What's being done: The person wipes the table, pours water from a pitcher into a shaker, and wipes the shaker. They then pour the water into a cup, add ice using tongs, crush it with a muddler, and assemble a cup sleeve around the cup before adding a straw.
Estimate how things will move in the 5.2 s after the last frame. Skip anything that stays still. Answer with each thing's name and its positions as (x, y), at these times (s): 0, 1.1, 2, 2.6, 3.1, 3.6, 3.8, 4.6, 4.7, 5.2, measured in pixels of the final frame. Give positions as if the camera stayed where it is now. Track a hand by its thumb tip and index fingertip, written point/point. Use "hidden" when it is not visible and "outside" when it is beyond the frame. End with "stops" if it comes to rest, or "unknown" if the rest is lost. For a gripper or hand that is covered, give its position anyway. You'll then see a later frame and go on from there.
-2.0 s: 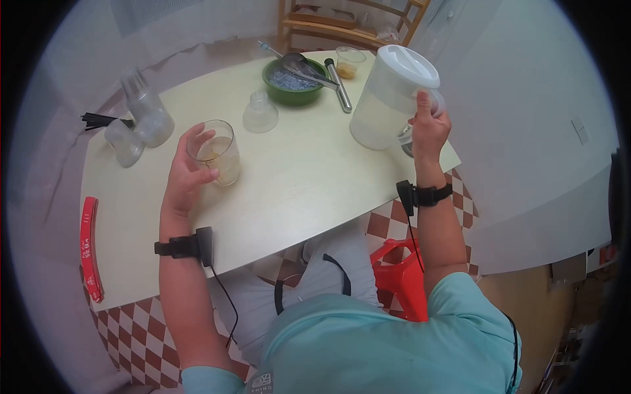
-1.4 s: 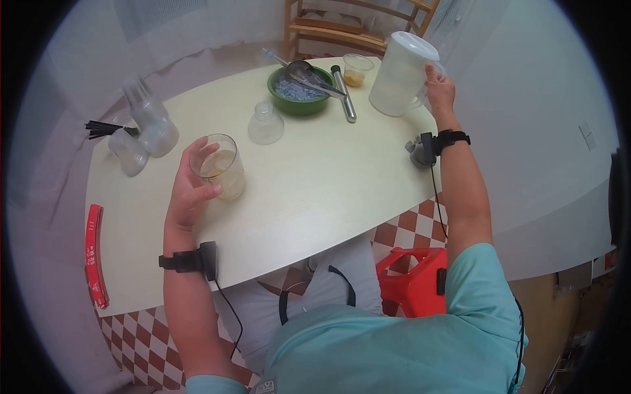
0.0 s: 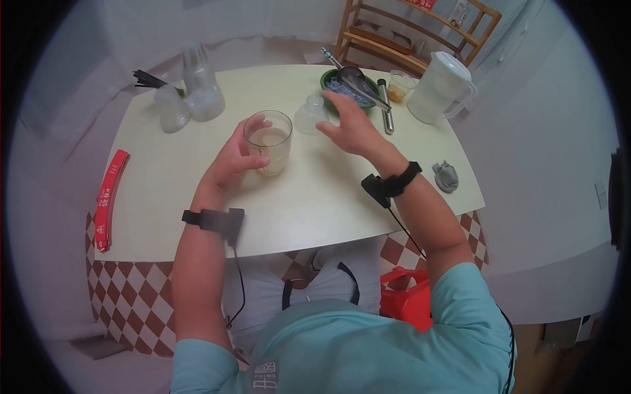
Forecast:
clear shaker body: (269, 144) (269, 148) (271, 151) (277, 155) (278, 154) (353, 159) (397, 154) (420, 123) stops
clear domed shaker lid: (312, 119) (264, 118) (270, 122) (275, 124) (280, 126) (364, 134) (412, 132) (432, 106) stops
small clear shaker cap: (314, 102) (271, 98) (275, 100) (279, 103) (283, 105) (374, 118) (423, 120) (440, 97) stops
left hand: (268, 163)/(264, 116) (270, 165)/(267, 119) (274, 165)/(268, 120) (264, 147)/(267, 112) (267, 152)/(268, 114) (265, 142)/(266, 123) (257, 134)/(254, 134) (244, 129)/(226, 142) stops
right hand: (319, 125)/(325, 95) (268, 134)/(271, 89) (263, 161)/(287, 94) (271, 116)/(281, 91) (268, 167)/(291, 107) (348, 167)/(378, 125) (391, 155)/(422, 127) (414, 120)/(443, 109) (415, 119)/(444, 106) (332, 139)/(331, 144)

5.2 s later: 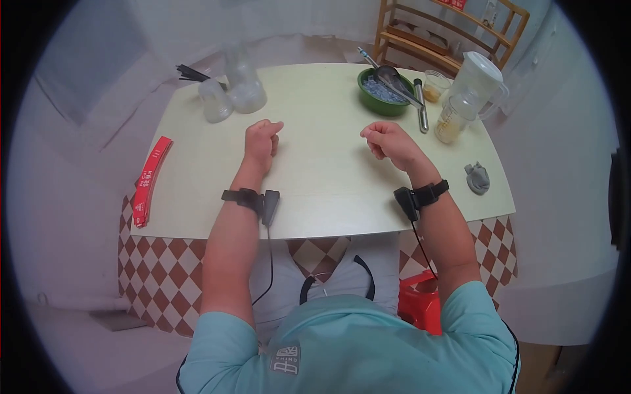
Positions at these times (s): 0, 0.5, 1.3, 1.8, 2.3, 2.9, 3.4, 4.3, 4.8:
clear plastic cup: (214, 99) (214, 99) (213, 98) (210, 92) (207, 88) (214, 82) (338, 116) (323, 126) (319, 126)
left hand: (280, 123)/(264, 135) (284, 121)/(270, 135) (213, 86)/(192, 79) (214, 80)/(196, 71) (203, 74)/(186, 73) (200, 74)/(202, 75) (317, 112)/(330, 118) (333, 139)/(320, 111) (322, 139)/(316, 112)
right hand: (365, 134)/(364, 139) (371, 117)/(380, 132) (371, 117)/(384, 131) (371, 116)/(384, 131) (371, 117)/(384, 132) (369, 119)/(381, 133) (369, 119)/(366, 112) (372, 119)/(369, 117) (400, 95)/(412, 90)

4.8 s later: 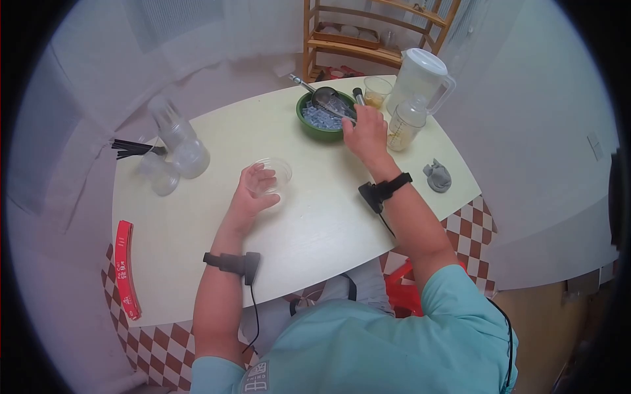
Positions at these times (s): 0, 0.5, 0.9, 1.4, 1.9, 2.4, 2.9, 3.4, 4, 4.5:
metal ice tongs: (337, 111) (337, 107) (328, 118) (335, 107) (295, 152) (336, 122) (279, 174) (323, 120) (336, 116) (336, 116)
green bowl of ice: (325, 115) (325, 115) (325, 115) (325, 115) (325, 115) (325, 115) (325, 115) (325, 115) (325, 115) (330, 103)
right hand: (345, 122)/(356, 112) (347, 118)/(354, 116) (341, 128)/(345, 124) (347, 118)/(352, 111) (313, 165)/(315, 151) (351, 128)/(354, 126) (304, 178)/(304, 166) (336, 122)/(349, 110) (355, 161)/(356, 152) (334, 143)/(338, 124)

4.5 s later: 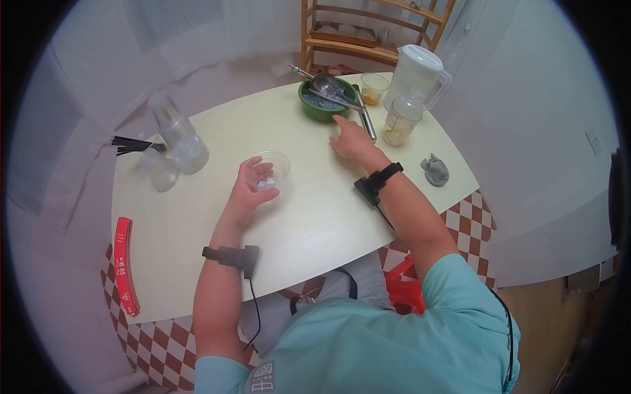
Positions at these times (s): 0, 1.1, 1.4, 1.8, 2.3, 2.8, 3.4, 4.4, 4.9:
steel muddler with black tip: (366, 114) (349, 152) (324, 148) (268, 150) (254, 151) (269, 152) (273, 142) (273, 137) (267, 135)
right hand: (332, 138)/(336, 119) (353, 172)/(344, 164) (342, 131)/(346, 117) (281, 112)/(284, 105) (248, 128)/(259, 116) (261, 106)/(270, 99) (273, 92)/(286, 90) (254, 127)/(267, 105) (256, 126)/(266, 111)

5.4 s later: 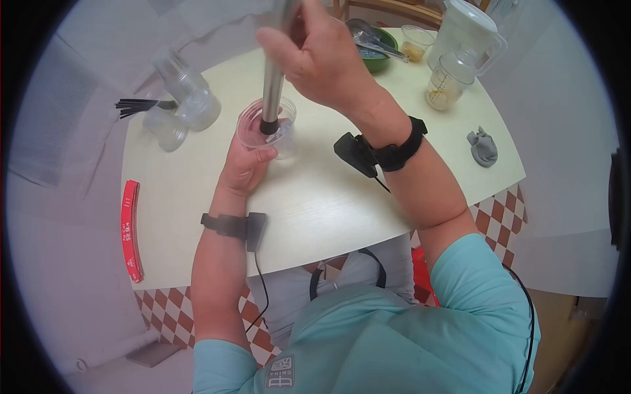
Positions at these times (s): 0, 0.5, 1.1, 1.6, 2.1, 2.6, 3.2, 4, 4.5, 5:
clear shaker body: (446, 88) (446, 88) (446, 88) (446, 88) (446, 88) (446, 88) (447, 91) (412, 136) (350, 120) (359, 117)
clear domed shaker lid: (456, 68) (456, 68) (456, 68) (456, 68) (456, 68) (456, 68) (460, 70) (424, 104) (345, 88) (352, 87)
small clear shaker cap: (465, 56) (465, 56) (465, 56) (465, 56) (465, 56) (465, 56) (469, 60) (437, 89) (347, 67) (346, 66)
steel muddler with black tip: (275, 67) (281, 56) (426, 54) (425, 83) (405, 76) (403, 77) (408, 75) stops
right hand: (260, 39)/(287, 29) (263, 32)/(294, 23) (466, 40)/(507, 18) (435, 94)/(445, 84) (411, 109)/(411, 99) (407, 108)/(407, 94) (454, 70)/(490, 71) (411, 123)/(436, 92) (337, 123)/(352, 69) (339, 132)/(355, 67)

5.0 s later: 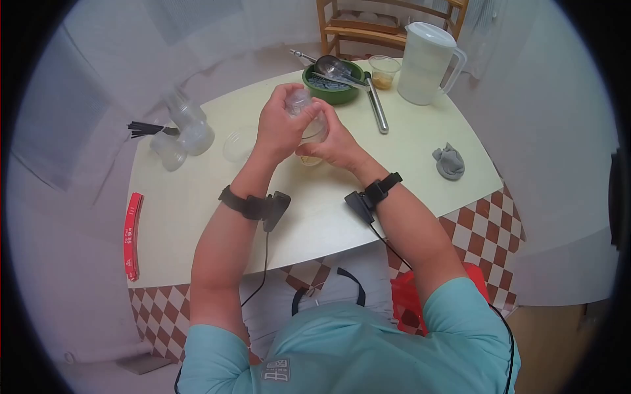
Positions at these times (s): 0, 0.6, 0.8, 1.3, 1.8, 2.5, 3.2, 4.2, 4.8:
clear shaker body: (312, 141) (312, 141) (311, 141) (298, 149) (274, 154) (271, 136) (269, 135) (276, 145) (291, 146)
clear domed shaker lid: (310, 117) (306, 117) (303, 117) (303, 119) (268, 130) (267, 131) (266, 130) (270, 120) (303, 111)
small clear shaker cap: (299, 100) (286, 92) (268, 96) (194, 152) (195, 155) (197, 155) (197, 155) (197, 155) (202, 153)
left hand: (316, 106)/(300, 90) (304, 89)/(289, 78) (270, 91)/(270, 84) (181, 146)/(193, 141) (189, 155)/(197, 145) (195, 155)/(201, 144) (195, 155)/(203, 144) (194, 155)/(201, 145) (196, 156)/(206, 142)
right hand: (296, 154)/(313, 100) (298, 153)/(313, 104) (300, 150)/(315, 100) (294, 150)/(310, 105) (268, 157)/(274, 109) (282, 148)/(263, 111) (283, 144)/(260, 112) (273, 150)/(273, 104) (290, 138)/(311, 98)

